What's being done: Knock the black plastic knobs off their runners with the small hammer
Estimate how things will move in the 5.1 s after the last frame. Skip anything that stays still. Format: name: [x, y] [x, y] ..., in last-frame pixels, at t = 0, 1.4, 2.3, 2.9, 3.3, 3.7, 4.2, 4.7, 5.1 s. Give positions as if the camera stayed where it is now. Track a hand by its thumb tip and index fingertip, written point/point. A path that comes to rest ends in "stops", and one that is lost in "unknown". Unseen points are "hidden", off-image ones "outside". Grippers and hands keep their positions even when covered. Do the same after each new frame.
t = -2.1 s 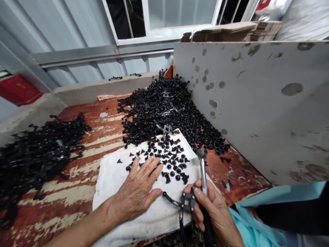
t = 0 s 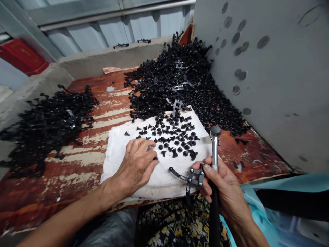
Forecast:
left hand: [155, 155]/[156, 157] [148, 139]/[150, 140] [164, 137]/[165, 143] [157, 134]/[159, 139] [140, 153]/[141, 159] [137, 148]/[137, 151] [138, 135]/[136, 140] [132, 134]/[132, 139] [129, 142]/[132, 147]

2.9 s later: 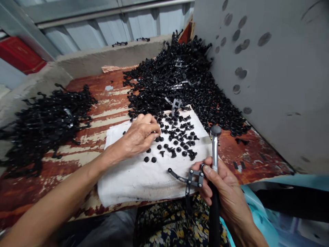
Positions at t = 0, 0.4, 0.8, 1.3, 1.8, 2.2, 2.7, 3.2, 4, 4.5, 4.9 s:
left hand: [155, 134]/[157, 139] [138, 154]/[140, 159] [135, 148]/[135, 152] [136, 135]/[134, 140] [130, 134]/[131, 139] [127, 143]/[130, 147] [133, 130]/[135, 132] [130, 134]/[131, 138] [130, 134]/[141, 134] [135, 136]/[146, 136] [137, 135]/[145, 137]

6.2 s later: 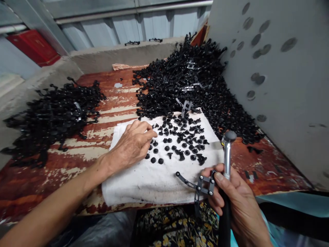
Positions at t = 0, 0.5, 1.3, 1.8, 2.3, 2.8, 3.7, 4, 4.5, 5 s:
small hammer with yellow and black head: [226, 178] [229, 179] [230, 178] [229, 179] [230, 181] [233, 183] stops
left hand: [148, 138]/[156, 139] [160, 135]/[161, 142] [162, 137]/[162, 142] [161, 145]/[165, 150] [168, 151]/[171, 157] [171, 150]/[180, 152] [162, 153]/[177, 155] [169, 157]/[183, 158] [171, 154]/[186, 157] [171, 147]/[183, 148]
right hand: [214, 170]/[217, 170] [217, 172]/[218, 170] [220, 172]/[219, 171] [217, 171]/[218, 170] [220, 172]/[220, 172] [222, 174]/[221, 172] [223, 173]/[221, 173] stops

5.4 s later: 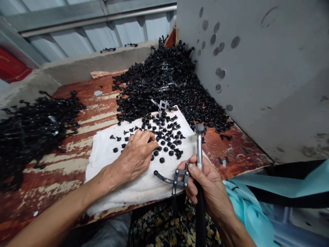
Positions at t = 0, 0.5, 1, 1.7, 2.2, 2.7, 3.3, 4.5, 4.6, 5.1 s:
small hammer with yellow and black head: [199, 169] [207, 182] [173, 198] [151, 193] [172, 189] [172, 188] [169, 185] [148, 169] [150, 174] [150, 181]
black plastic scissor-link frame: [180, 178] [176, 188] [143, 207] [130, 212] [110, 176] [113, 174] [114, 172] [110, 175] [111, 174] [114, 174]
left hand: [148, 147]/[158, 148] [165, 199]/[165, 194] [122, 205]/[125, 189] [136, 201]/[132, 212] [121, 162]/[112, 175] [121, 160]/[113, 174] [120, 159]/[115, 173] [120, 165]/[112, 175] stops
right hand: [189, 163]/[192, 162] [187, 171]/[195, 170] [151, 197]/[162, 190] [134, 191]/[141, 190] [156, 185]/[163, 181] [157, 182]/[164, 179] [156, 183]/[159, 179] [147, 175]/[134, 155] [142, 174]/[136, 154] [136, 179]/[138, 156]

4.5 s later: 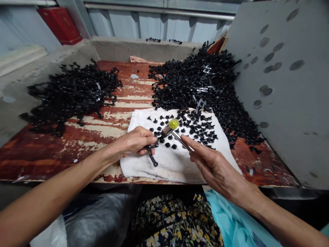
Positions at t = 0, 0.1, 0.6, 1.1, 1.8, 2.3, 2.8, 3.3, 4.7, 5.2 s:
small hammer with yellow and black head: [193, 151] [196, 155] [197, 160] [189, 149] [192, 149] [194, 149] [183, 149] [185, 148] [200, 151] [195, 155]
black plastic scissor-link frame: [151, 147] [150, 146] [151, 148] [150, 148] [151, 148] [151, 148] [167, 161] [160, 152] [158, 146] [157, 145]
black plastic knob: [161, 141] [161, 141] [161, 141] [161, 141] [161, 141] [161, 141] [165, 148] [169, 158] [164, 151] [164, 151]
left hand: [160, 141]/[153, 148] [159, 141]/[152, 147] [157, 141]/[151, 148] [157, 140]/[152, 147] [159, 141]/[152, 148] [158, 140]/[152, 148] [169, 160]/[163, 160] [168, 147]/[157, 147] [162, 141]/[155, 141] [163, 141]/[156, 139]
right hand: [192, 155]/[179, 136] [191, 152]/[180, 135] [191, 154]/[181, 138] [194, 156]/[177, 138] [198, 158]/[182, 134] [193, 152]/[181, 133] [176, 152]/[178, 155] [178, 144]/[180, 150] [194, 148]/[190, 153] [201, 166]/[185, 144]

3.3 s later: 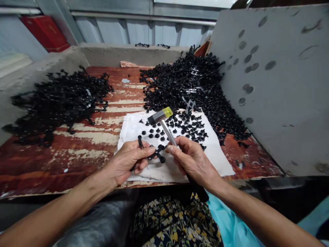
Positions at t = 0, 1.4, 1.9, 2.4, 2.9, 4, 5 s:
small hammer with yellow and black head: [176, 148] [190, 150] [185, 154] [188, 154] [188, 155] [196, 160] [199, 159]
black plastic scissor-link frame: [152, 154] [151, 148] [150, 147] [151, 148] [152, 147] [158, 161] [157, 159]
black plastic knob: [162, 159] [158, 153] [158, 153] [158, 153] [159, 153] [156, 174] [153, 171]
black plastic knob: [161, 146] [161, 146] [161, 146] [161, 146] [161, 146] [166, 169] [164, 165]
left hand: [159, 148]/[149, 149] [155, 142]/[148, 144] [155, 143]/[148, 141] [156, 143]/[150, 142] [158, 143]/[150, 143] [169, 153]/[162, 158] [164, 151]/[156, 158]
right hand: [168, 145]/[171, 150] [185, 148]/[182, 152] [192, 164]/[175, 144] [194, 166]/[179, 143] [195, 164]/[179, 143] [199, 164]/[186, 146] [200, 163]/[188, 144]

